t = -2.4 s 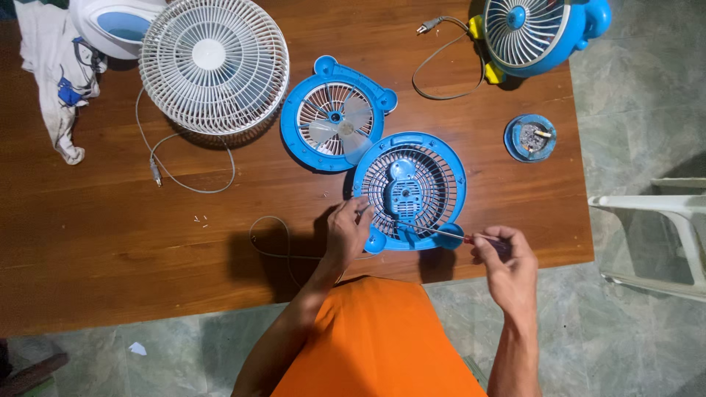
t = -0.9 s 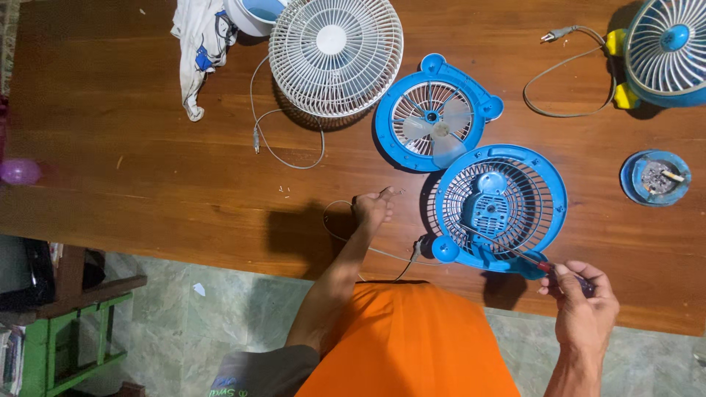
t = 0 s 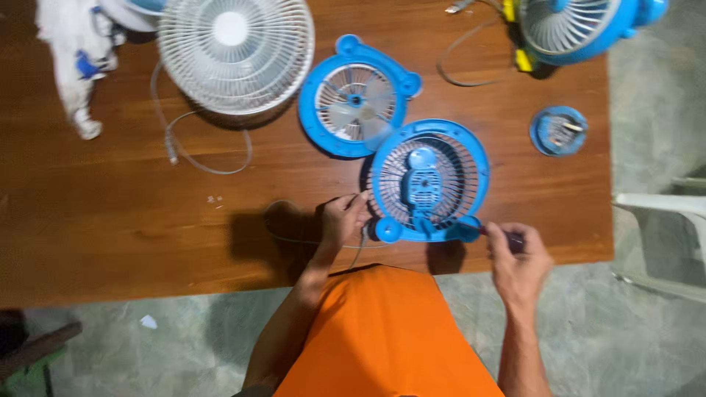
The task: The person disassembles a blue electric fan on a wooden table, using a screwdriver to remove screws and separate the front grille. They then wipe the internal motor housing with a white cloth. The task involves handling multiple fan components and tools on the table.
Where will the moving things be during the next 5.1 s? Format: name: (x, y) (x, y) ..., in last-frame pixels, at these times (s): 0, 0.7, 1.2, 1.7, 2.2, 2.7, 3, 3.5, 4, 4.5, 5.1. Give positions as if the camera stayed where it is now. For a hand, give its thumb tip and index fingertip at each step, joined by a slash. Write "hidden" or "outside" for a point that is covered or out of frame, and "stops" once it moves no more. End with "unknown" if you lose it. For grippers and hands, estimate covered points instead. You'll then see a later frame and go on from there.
screwdriver with dark purple handle: (488, 232) (461, 233) (440, 229) stops
left hand: (363, 195)/(367, 200) (378, 198)/(379, 200) (379, 197)/(380, 199) (378, 196)/(381, 205) stops
right hand: (494, 229)/(500, 230) (451, 227)/(467, 223) (427, 223)/(450, 233) (423, 226)/(440, 232) (427, 224)/(442, 225) (431, 227)/(437, 226) (428, 224)/(448, 222) (436, 225)/(452, 229) (430, 224)/(444, 228) (432, 226)/(440, 217) (435, 228)/(455, 229)

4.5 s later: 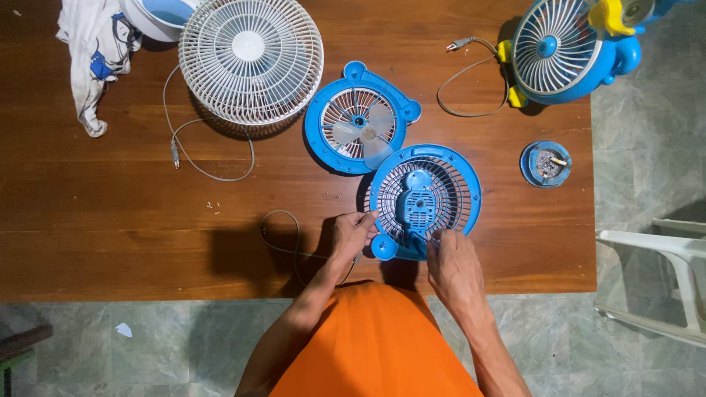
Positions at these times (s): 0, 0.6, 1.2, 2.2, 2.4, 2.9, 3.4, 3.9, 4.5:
screwdriver with dark purple handle: (432, 241) (435, 243) (433, 242) (432, 242) (432, 244) (431, 242) (432, 247) (434, 246) (454, 248)
right hand: (428, 242)/(436, 234) (429, 245)/(449, 247) (430, 252)/(431, 243) (432, 243)/(432, 234) (424, 249)/(436, 233) (434, 254)/(425, 238) (425, 253)/(431, 237) (432, 251)/(432, 235) (455, 255)/(462, 238)

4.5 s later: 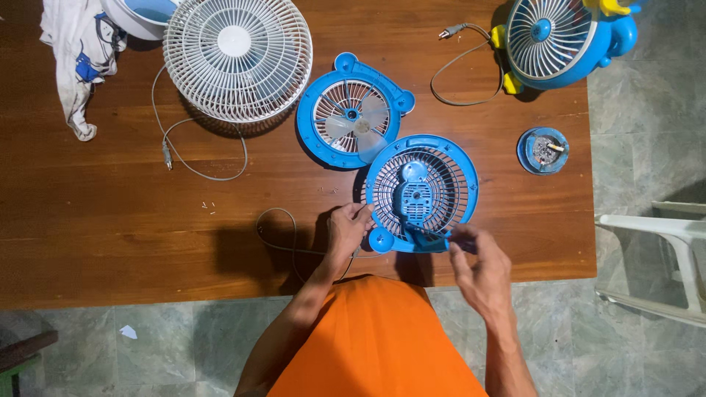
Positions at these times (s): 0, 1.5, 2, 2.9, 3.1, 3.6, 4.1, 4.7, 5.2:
screwdriver with dark purple handle: (451, 238) (460, 232) (471, 235) (485, 224) (480, 222) (458, 216) (459, 208) (443, 211) (434, 206)
left hand: (372, 206)/(369, 209) (335, 202)/(329, 199) (332, 202)/(329, 196) (397, 207)/(383, 188) (410, 220)/(400, 194) (410, 232)/(403, 210) stops
right hand: (452, 246)/(458, 228) (474, 229)/(482, 218) (486, 232)/(496, 223) (489, 222)/(506, 216) (479, 219)/(496, 212) (449, 210)/(465, 203) (453, 205)/(475, 202) (434, 207)/(452, 204) (426, 203)/(445, 203)

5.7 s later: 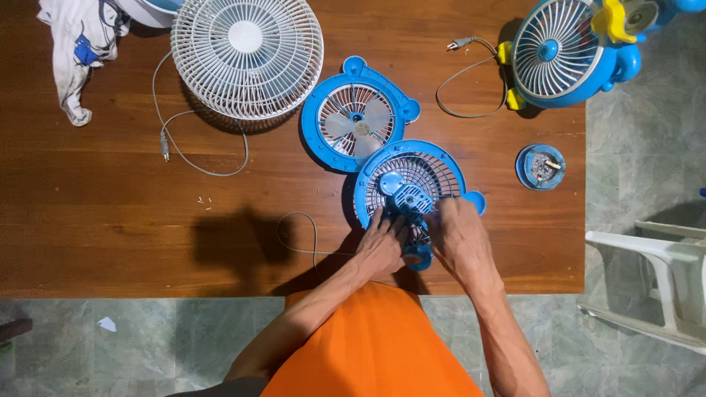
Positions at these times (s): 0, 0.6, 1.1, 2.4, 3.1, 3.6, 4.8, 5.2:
screwdriver with dark purple handle: (432, 218) (435, 221) (434, 219) (437, 231) (323, 252) (323, 253) (341, 245) (345, 242)
gray power cord: (314, 247) (314, 247) (314, 247) (283, 261) (262, 252) (260, 241) (284, 247) (292, 250)
left hand: (416, 257)/(405, 224) (407, 260)/(405, 244) (394, 260)/(386, 247) (283, 244)/(278, 237) (281, 243)/(285, 239) (282, 246)/(287, 246) (287, 239)/(288, 238) (286, 241)/(281, 232)
right hand: (428, 218)/(440, 211) (431, 222)/(439, 219) (431, 217)/(442, 216) (437, 218)/(445, 222) (300, 241)/(303, 234) (296, 239)/(299, 236) (332, 218)/(336, 223) (337, 211)/(340, 215)

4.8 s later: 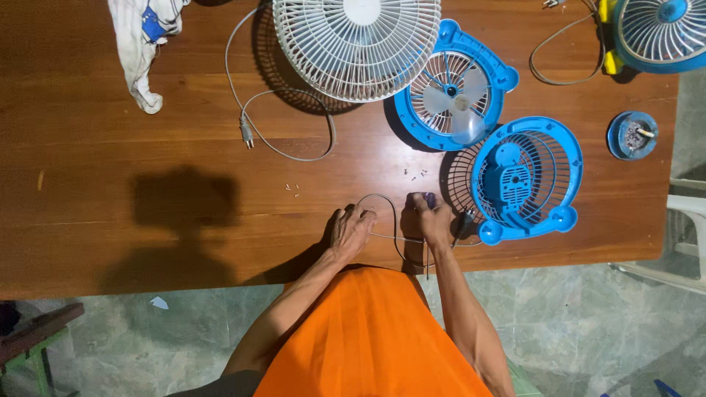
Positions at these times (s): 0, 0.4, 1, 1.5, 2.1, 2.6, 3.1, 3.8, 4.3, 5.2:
left hand: (372, 221)/(371, 220) (370, 222)/(363, 214) (365, 216)/(365, 213) (368, 216)/(361, 212) (333, 209)/(327, 209) (300, 198)/(297, 198) (317, 214)/(314, 212) (336, 219)/(332, 213) (352, 217)/(349, 210) (401, 229)/(400, 211)
right hand: (418, 197)/(419, 201) (421, 189)/(421, 192) (425, 199)/(425, 199) (420, 202)/(420, 202) (416, 201)/(417, 199) (422, 202)/(422, 202) (423, 202)/(423, 202) (418, 201)/(417, 201) (418, 203)/(417, 203) (419, 213)/(419, 209)

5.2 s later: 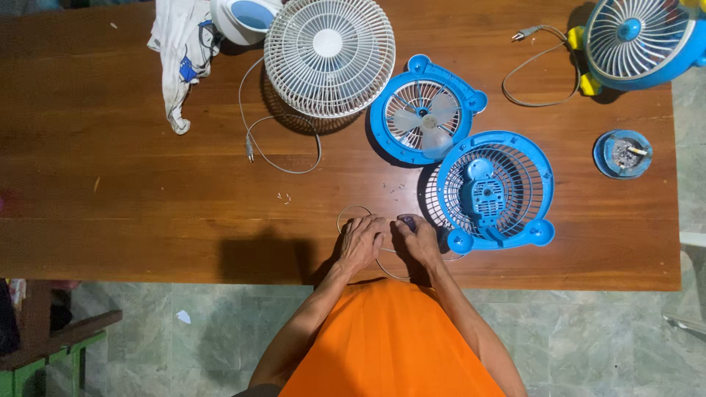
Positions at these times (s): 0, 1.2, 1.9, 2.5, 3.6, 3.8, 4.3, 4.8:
left hand: (382, 235)/(381, 219) (388, 230)/(388, 211) (389, 235)/(392, 214) (389, 236)/(392, 214) (390, 231)/(388, 209) (391, 229)/(390, 208) (392, 221)/(392, 200) (388, 222)/(387, 201)
right hand: (399, 222)/(402, 220) (400, 225)/(402, 220) (402, 234)/(405, 226) (401, 236)/(404, 227) (396, 238)/(406, 211) (396, 238)/(405, 212) (397, 235)/(406, 212) (396, 232)/(404, 208)

